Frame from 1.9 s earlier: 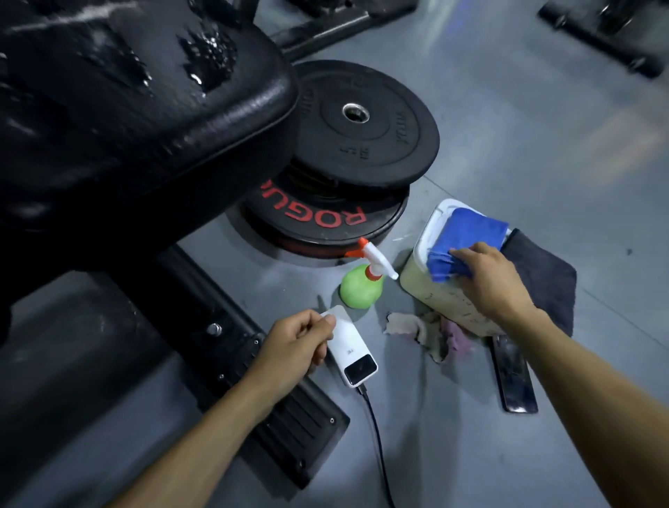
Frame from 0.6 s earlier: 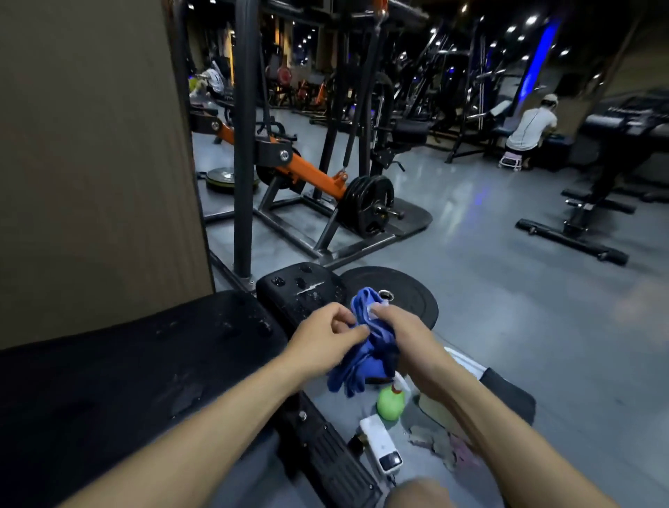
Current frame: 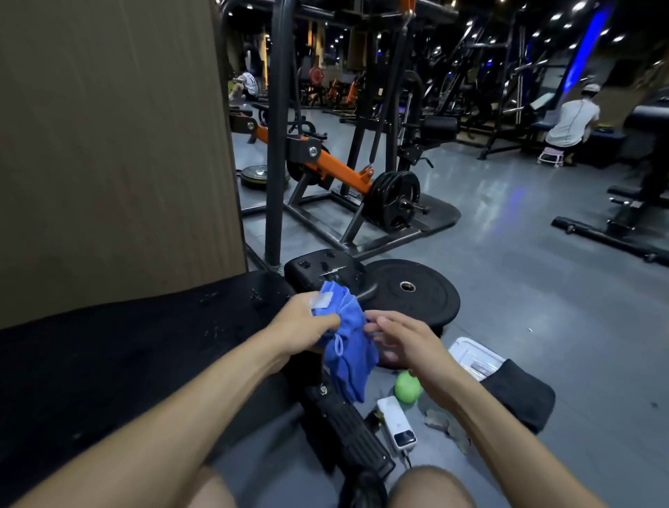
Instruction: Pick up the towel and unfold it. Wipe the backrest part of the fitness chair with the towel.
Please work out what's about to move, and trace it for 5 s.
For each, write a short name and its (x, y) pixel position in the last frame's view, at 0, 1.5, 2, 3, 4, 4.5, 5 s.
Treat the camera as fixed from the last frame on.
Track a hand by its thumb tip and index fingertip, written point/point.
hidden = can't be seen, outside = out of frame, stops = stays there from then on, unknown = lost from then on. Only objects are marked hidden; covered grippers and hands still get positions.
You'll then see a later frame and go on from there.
blue microfiber towel: (347, 339) (360, 290) (357, 282) (335, 264) (323, 264) (323, 290) (355, 289)
left hand: (333, 326)/(338, 319) (325, 289)/(332, 277) (293, 271)/(303, 264) (274, 266)/(282, 267) (259, 264)/(264, 274) (240, 288)/(248, 286) (269, 295)/(277, 290)
right hand: (376, 318)/(361, 317) (350, 279)/(365, 267) (346, 271)/(352, 256) (322, 246)/(324, 241) (304, 248)/(301, 245) (323, 299)/(308, 277) (347, 291)/(349, 270)

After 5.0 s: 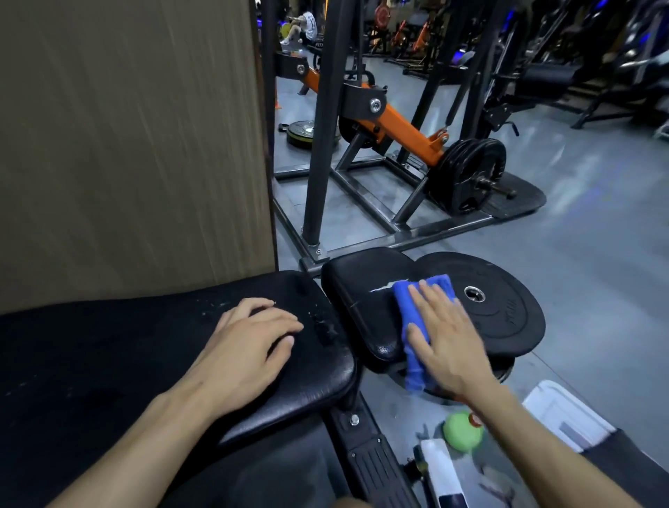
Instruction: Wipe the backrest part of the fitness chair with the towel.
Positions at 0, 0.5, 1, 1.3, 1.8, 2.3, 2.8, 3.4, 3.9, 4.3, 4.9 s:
blue microfiber towel: (422, 323) (440, 321) (426, 313) (381, 339) (365, 323) (377, 311) (381, 267) (423, 325) (396, 310) (388, 326) (399, 325)
left hand: (293, 335)/(306, 323) (324, 395)/(325, 373) (332, 391)/(328, 375) (330, 390)/(326, 376) (327, 391)/(324, 372) (330, 388)/(326, 371) (332, 379)/(326, 369) (305, 386)/(318, 371) (307, 388)/(320, 372) (303, 390)/(319, 374) (297, 398)/(315, 377)
right hand: (411, 328)/(415, 291) (429, 307)/(434, 276) (413, 299)/(418, 271) (370, 371)/(359, 321) (350, 329)/(335, 296) (361, 308)/(352, 275) (378, 240)/(386, 246) (407, 326)/(407, 293) (382, 303)/(368, 269) (391, 336)/(360, 301) (377, 326)/(384, 284)

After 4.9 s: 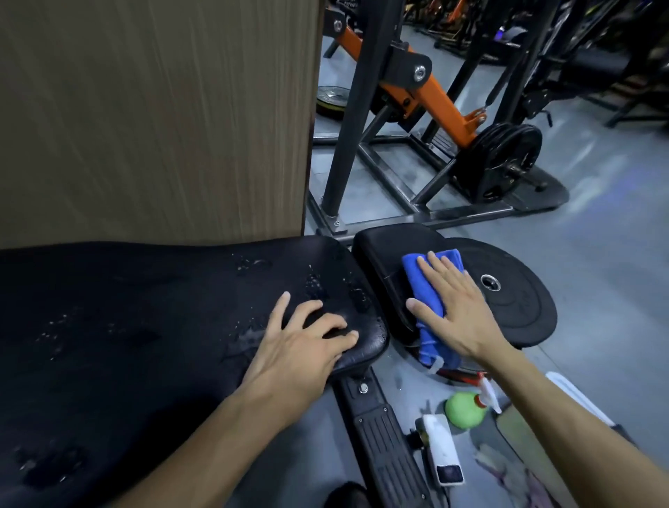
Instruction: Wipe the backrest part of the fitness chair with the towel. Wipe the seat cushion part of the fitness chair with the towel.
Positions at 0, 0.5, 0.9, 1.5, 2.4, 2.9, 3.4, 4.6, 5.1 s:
blue microfiber towel: (436, 302) (417, 325) (393, 330) (314, 352) (302, 304) (283, 283) (270, 264) (270, 322) (186, 388)
left hand: (330, 360)/(350, 342) (327, 354)/(350, 335) (194, 377)/(220, 354) (164, 441)/(163, 386) (173, 424)/(177, 370) (181, 413)/(180, 374) (183, 403)/(186, 369) (132, 417)/(145, 385) (79, 463)/(102, 423)
right hand: (415, 300)/(423, 259) (421, 322)/(398, 287) (393, 320)/(366, 291) (281, 377)/(296, 317) (275, 294)/(291, 251) (259, 270)/(270, 234) (245, 233)/(250, 247) (272, 334)/(244, 292) (188, 420)/(169, 350)

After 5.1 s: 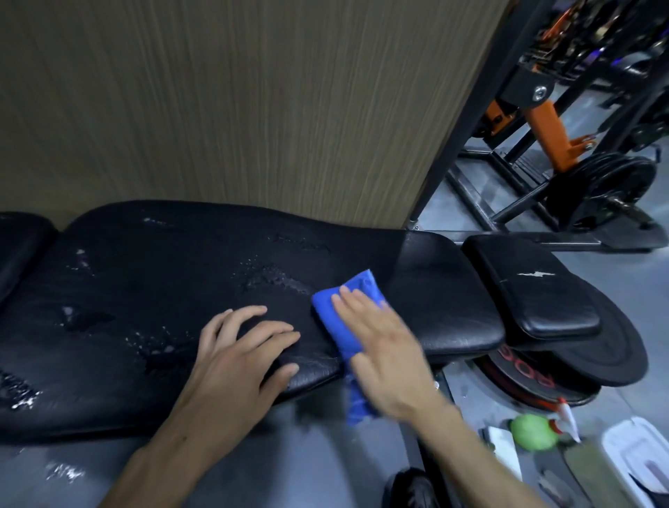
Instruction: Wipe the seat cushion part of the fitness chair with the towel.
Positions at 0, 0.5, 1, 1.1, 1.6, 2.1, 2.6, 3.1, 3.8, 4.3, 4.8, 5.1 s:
blue microfiber towel: (354, 333) (335, 353) (383, 325) (421, 311) (384, 312) (342, 341) (309, 356) (261, 368) (235, 370) (256, 361) (267, 318) (295, 275)
left hand: (293, 366)/(295, 344) (270, 375)/(278, 350) (272, 381)/(280, 356) (273, 373)/(281, 349) (279, 358)/(290, 338) (269, 366)/(278, 346) (150, 440)/(172, 415) (54, 507)/(83, 449) (42, 429)/(80, 416) (65, 368)/(78, 364) (131, 330)/(147, 324) (154, 308)/(167, 301)
right hand: (359, 357)/(339, 301) (336, 389)/(317, 324) (372, 349)/(356, 292) (417, 320)/(403, 272) (391, 343)/(363, 294) (342, 378)/(318, 317) (288, 388)/(280, 325) (225, 410)/(236, 343) (236, 405)/(237, 337) (248, 388)/(257, 332) (258, 319)/(269, 278) (259, 257)/(288, 230)

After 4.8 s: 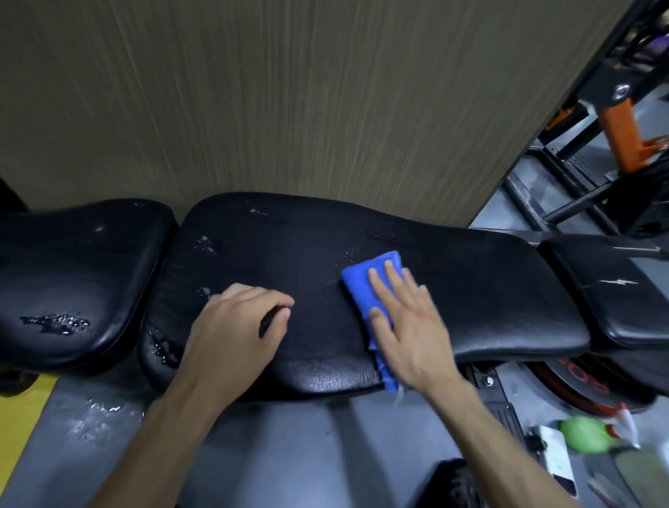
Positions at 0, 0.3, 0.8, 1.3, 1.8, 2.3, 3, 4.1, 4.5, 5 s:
blue microfiber towel: (380, 308) (396, 270) (348, 292) (345, 243) (328, 216) (307, 212) (213, 229) (267, 247) (349, 307) (320, 358)
left hand: (282, 312)/(289, 307) (290, 293)/(295, 288) (293, 280)/(302, 278) (266, 273)/(277, 267) (237, 267)/(252, 263) (215, 284)/(232, 279) (138, 270)/(155, 260) (65, 289)/(107, 283) (65, 345)/(107, 336) (23, 430)/(70, 410)
right hand: (378, 309)/(377, 271) (366, 251)/(386, 227) (319, 312)/(315, 266) (327, 236)/(330, 208) (311, 202)/(312, 185) (293, 198)/(295, 182) (211, 230)/(195, 208) (266, 234)/(254, 221) (350, 298)/(331, 273) (311, 362)/(317, 322)

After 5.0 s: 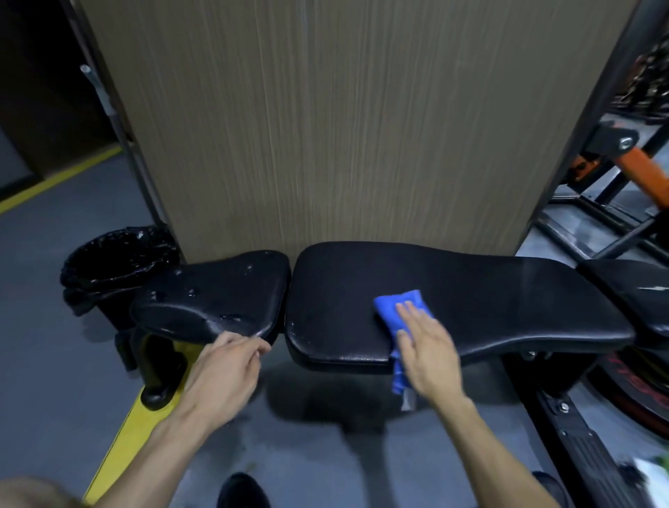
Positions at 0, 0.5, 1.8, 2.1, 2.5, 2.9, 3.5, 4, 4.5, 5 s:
blue microfiber towel: (408, 335) (346, 329) (312, 344) (301, 343) (299, 302) (307, 315) (320, 332) (317, 327) (256, 322) (243, 311)
left hand: (255, 353)/(269, 351) (251, 357)/(266, 357) (222, 356)/(238, 351) (220, 360)/(236, 356) (212, 359)/(228, 356) (187, 333)/(204, 330) (131, 349)/(146, 350) (101, 333)/(119, 335) (115, 331)/(131, 315) (113, 322)/(130, 310)
right hand: (403, 333)/(401, 314) (319, 327)/(330, 304) (289, 366)/(301, 324) (289, 366)/(290, 324) (280, 301)/(289, 278) (299, 313)/(304, 290) (301, 331)/(322, 304) (292, 326)/(315, 304) (244, 318)/(267, 290) (224, 307)/(243, 286)

